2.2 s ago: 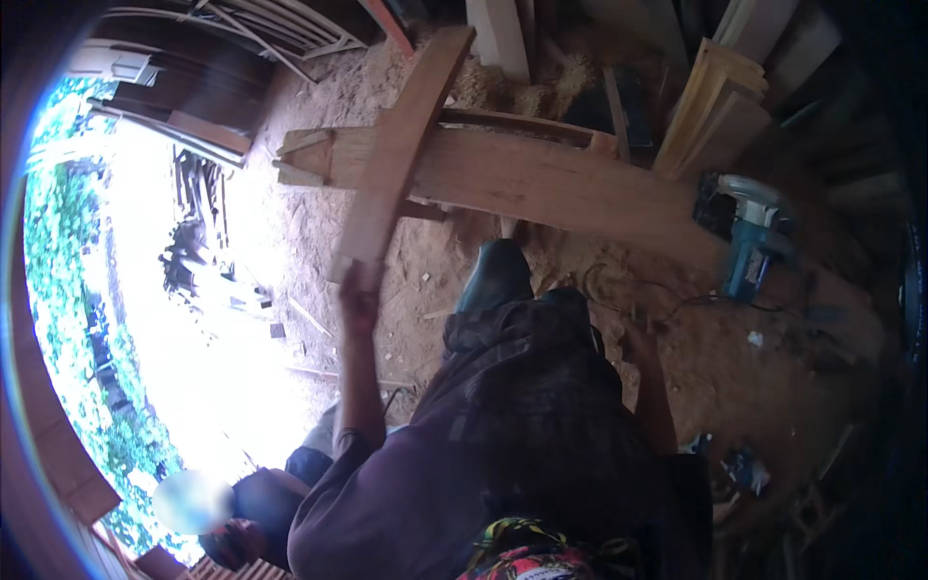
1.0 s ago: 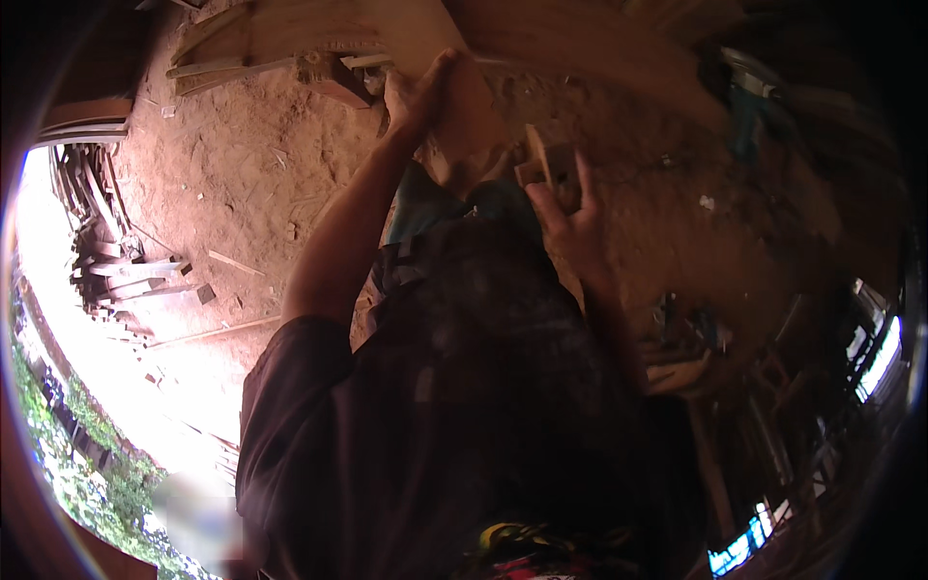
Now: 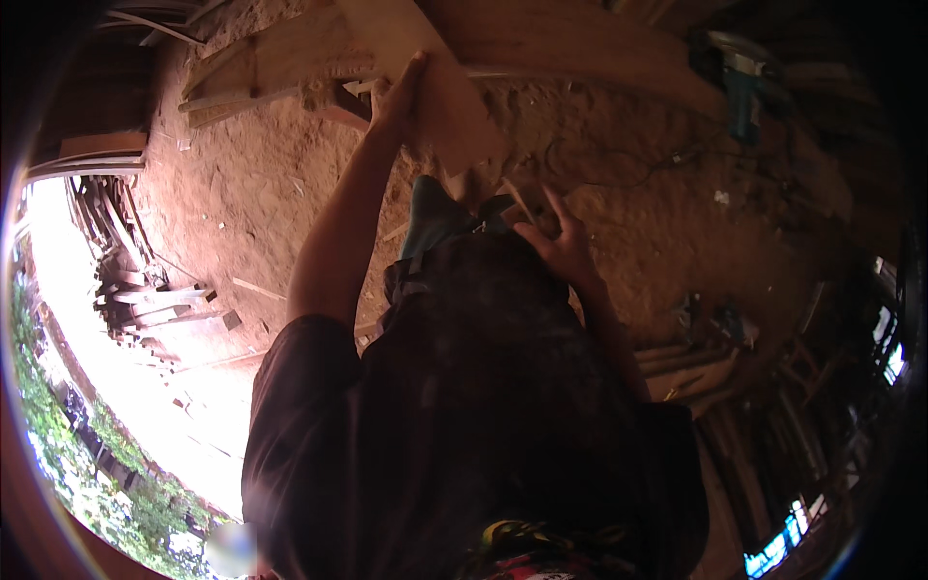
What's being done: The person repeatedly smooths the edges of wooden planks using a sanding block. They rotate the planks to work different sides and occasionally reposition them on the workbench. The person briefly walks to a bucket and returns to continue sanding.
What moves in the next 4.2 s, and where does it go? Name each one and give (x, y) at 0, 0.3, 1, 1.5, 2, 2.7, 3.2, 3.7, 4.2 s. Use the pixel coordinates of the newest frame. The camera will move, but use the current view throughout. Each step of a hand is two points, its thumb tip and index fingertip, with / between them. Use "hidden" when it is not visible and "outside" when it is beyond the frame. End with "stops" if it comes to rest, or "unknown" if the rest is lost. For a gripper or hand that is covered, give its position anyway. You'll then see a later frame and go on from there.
wooden plank: (413, 61) (418, 59) (455, 21) (459, 20) (455, 17) (425, 19) (419, 40) (435, 33) (459, 24)
small wooden block tool: (534, 207) (590, 204) (524, 123) (517, 101) (525, 140) (601, 179) (639, 124) (619, 13) outside
left hand: (420, 53)/(415, 61) (443, 67)/(400, 65) (485, 30)/outside (485, 28)/outside (483, 18)/outside (439, 51)/(418, 32) (422, 92)/(391, 53) (450, 11)/outside (480, 8)/outside
right hand: (520, 226)/(540, 181) (569, 216)/(597, 192) (497, 145)/(537, 99) (489, 123)/(530, 87) (501, 152)/(540, 107) (586, 186)/(606, 173) (647, 131)/(646, 120) (627, 7)/(631, 9) outside

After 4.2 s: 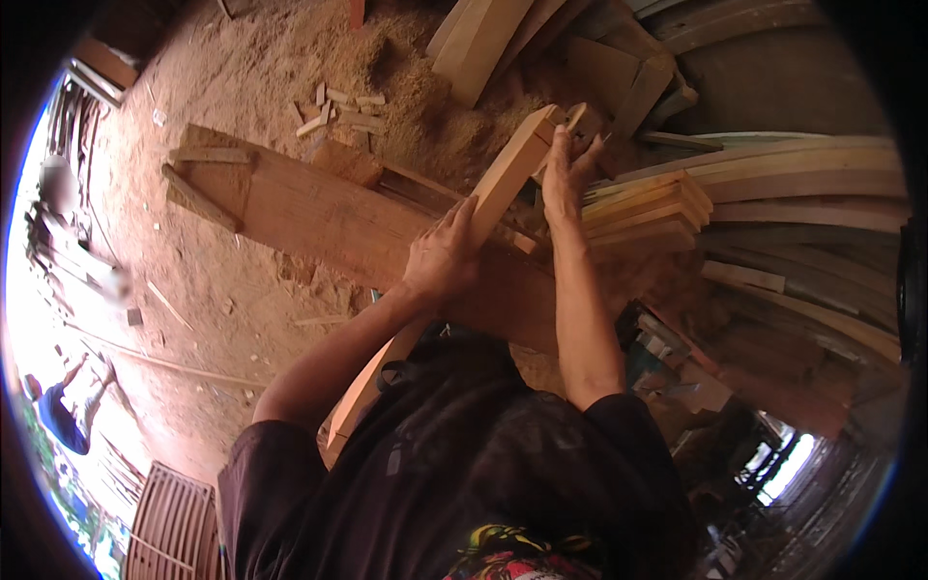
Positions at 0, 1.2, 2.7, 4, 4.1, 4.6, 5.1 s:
wooden plank: (442, 265) (440, 260) (449, 290) (400, 257) (399, 261) (422, 290) (438, 288)
small wooden block tool: (571, 139) (581, 126) (585, 179) (574, 214) (577, 229) (546, 222) (559, 186)
left hand: (468, 254)/(467, 194) (460, 245)/(464, 189) (452, 289)/(453, 241) (426, 293)/(397, 218) (423, 288)/(397, 217) (440, 286)/(423, 237) (444, 290)/(438, 244)
right hand: (555, 125)/(585, 127) (579, 98)/(599, 113) (596, 139)/(568, 174) (594, 194)/(565, 205) (595, 205)/(569, 212) (571, 191)/(541, 198) (572, 147)/(546, 169)

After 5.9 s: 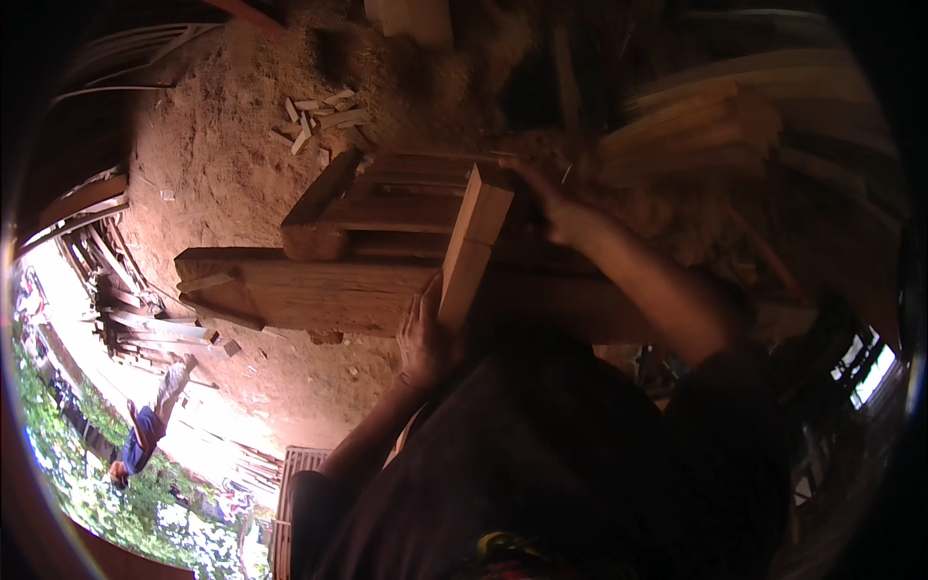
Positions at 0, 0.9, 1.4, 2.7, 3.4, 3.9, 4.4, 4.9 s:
wooden plank: (451, 319) (445, 313) (445, 303) (436, 268) (416, 261) (458, 272) (460, 279) (449, 268)
small wooden block tool: (531, 200) (512, 205) (535, 176) (600, 328) (584, 380) (499, 395) stops
left hand: (461, 317)/(437, 272) (460, 290)/(441, 253) (457, 285)/(440, 245) (477, 253)/(432, 184) (428, 297)/(394, 255) (480, 278)/(445, 241) (487, 291)/(446, 244) (477, 270)/(442, 231)
right hand: (516, 147)/(506, 165) (474, 232)/(537, 181) (506, 176)/(574, 137) (606, 343)/(634, 303) (579, 392)/(600, 362) (483, 402)/(516, 370) (483, 408)/(517, 383) (489, 406)/(510, 385)

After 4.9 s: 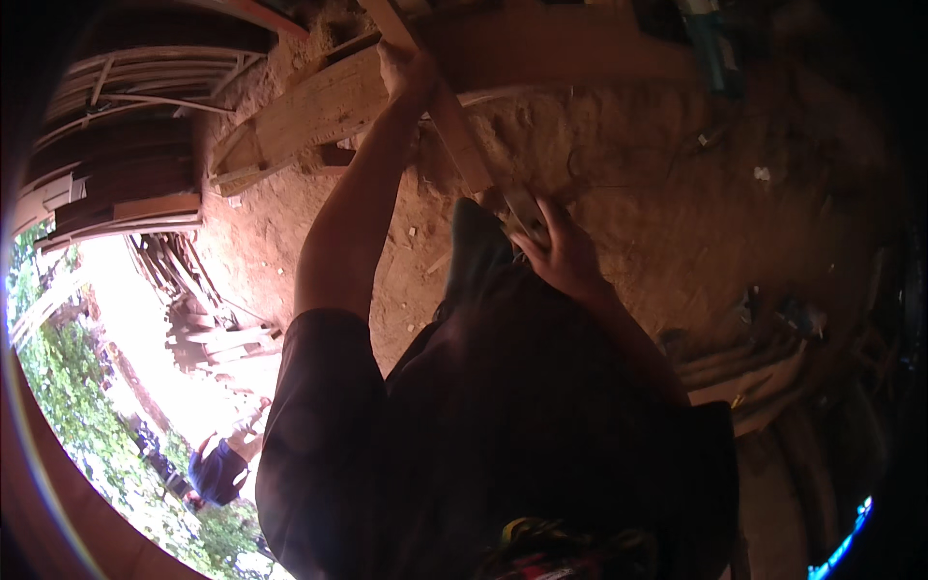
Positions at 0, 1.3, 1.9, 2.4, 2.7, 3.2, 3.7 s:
wooden plank: (413, 65) (408, 87) (378, 152) (377, 100) (379, 98) (411, 71) (416, 70)
small wooden block tool: (523, 212) (596, 270) (586, 242) (608, 242) (604, 262) (579, 160) (492, 162)
left hand: (429, 45)/(397, 38) (392, 109)/(384, 75) (326, 218)/(300, 214) (390, 104)/(366, 117) (400, 153)/(368, 133) (432, 70)/(397, 62) (438, 66)/(398, 62)
right hand: (517, 237)/(534, 191) (584, 260)/(585, 250) (560, 231)/(573, 213) (588, 225)/(601, 211) (576, 261)/(583, 247) (573, 176)/(596, 159) (468, 178)/(495, 124)

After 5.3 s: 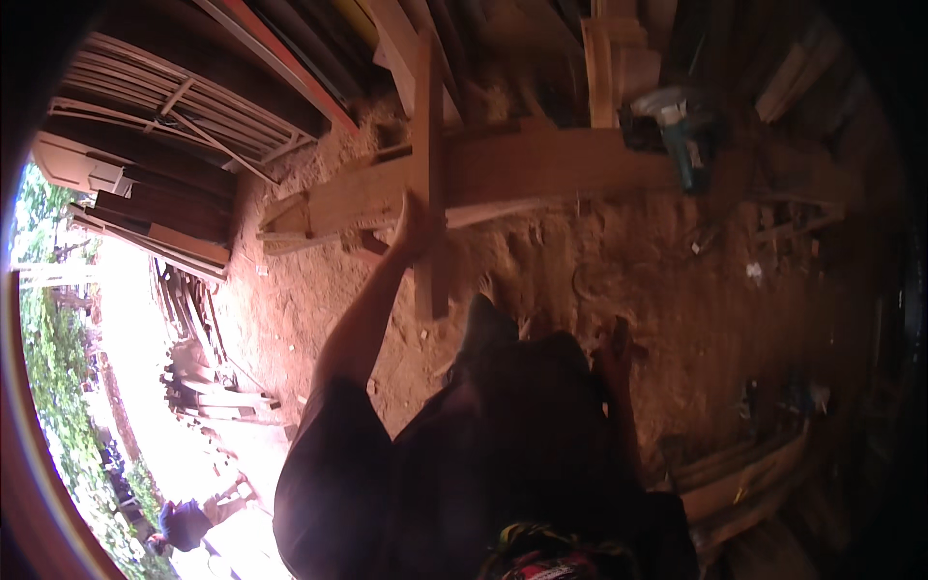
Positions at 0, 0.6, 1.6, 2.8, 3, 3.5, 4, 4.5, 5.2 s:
wooden plank: (428, 181) (435, 183) (449, 182) (453, 181) (451, 174) (456, 159) (455, 162) (453, 168) (417, 186)
small wooden block tool: (616, 345) (597, 191) (475, 63) (491, 84) (488, 77) (489, 80) (486, 80) (490, 96) (518, 98)
left hand: (431, 204)/(413, 189) (448, 179)/(422, 149) (463, 181)/(441, 148) (469, 166)/(452, 151) (465, 169)/(449, 144) (466, 167)/(450, 140) (464, 171)/(448, 142) (466, 171)/(449, 143) (446, 187)/(405, 160)
right hand: (601, 341)/(617, 329) (585, 191)/(610, 189) (460, 68)/(489, 55) (473, 76)/(490, 78) (478, 51)/(483, 76) (475, 67)/(482, 89) (473, 63)/(481, 88) (475, 78)/(484, 104) (517, 75)/(514, 99)

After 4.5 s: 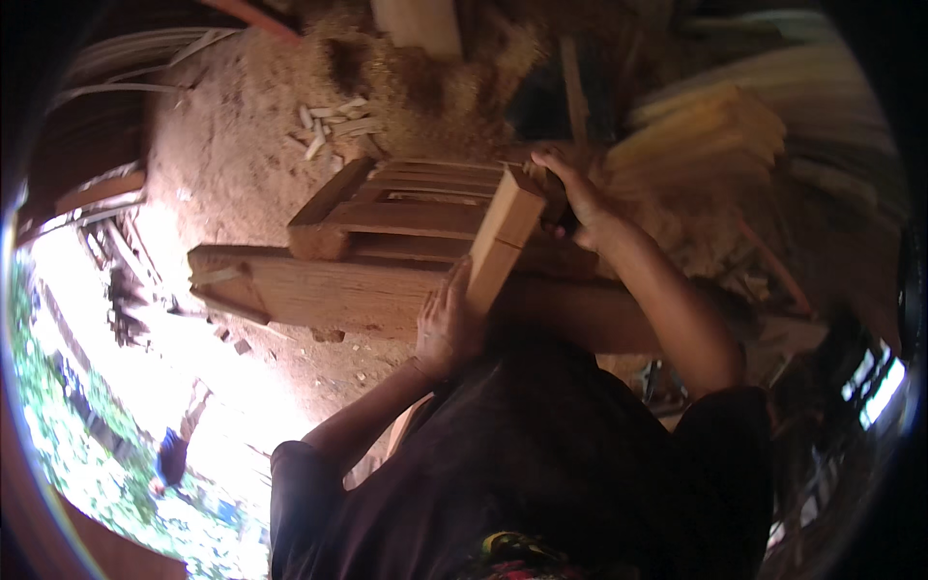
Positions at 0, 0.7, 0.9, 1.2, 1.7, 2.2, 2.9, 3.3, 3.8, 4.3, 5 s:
wooden plank: (464, 316) (411, 309) (414, 295) (446, 326) (447, 326) (451, 318) (452, 317) (454, 319) (453, 324) (450, 323) (390, 283)
small wooden block tool: (548, 193) (587, 239) (568, 255) (561, 260) (545, 196) (533, 209) (545, 165) (538, 227) (532, 195) (530, 193) (607, 262)
left hand: (478, 309)/(463, 258) (447, 308)/(394, 265) (448, 309)/(397, 264) (462, 349)/(436, 290) (464, 310)/(443, 264) (470, 308)/(449, 263) (469, 301)/(446, 259) (464, 319)/(444, 275) (463, 320)/(440, 274) (460, 321)/(441, 273) (374, 258)/(374, 239)
right hand: (541, 155)/(531, 179) (609, 212)/(580, 218) (588, 228)/(564, 232) (583, 233)/(550, 229) (517, 229)/(588, 174) (495, 242)/(568, 197) (553, 146)/(563, 133) (547, 177)/(526, 195) (536, 151)/(524, 181) (544, 157)/(526, 171) (631, 261)/(615, 236)

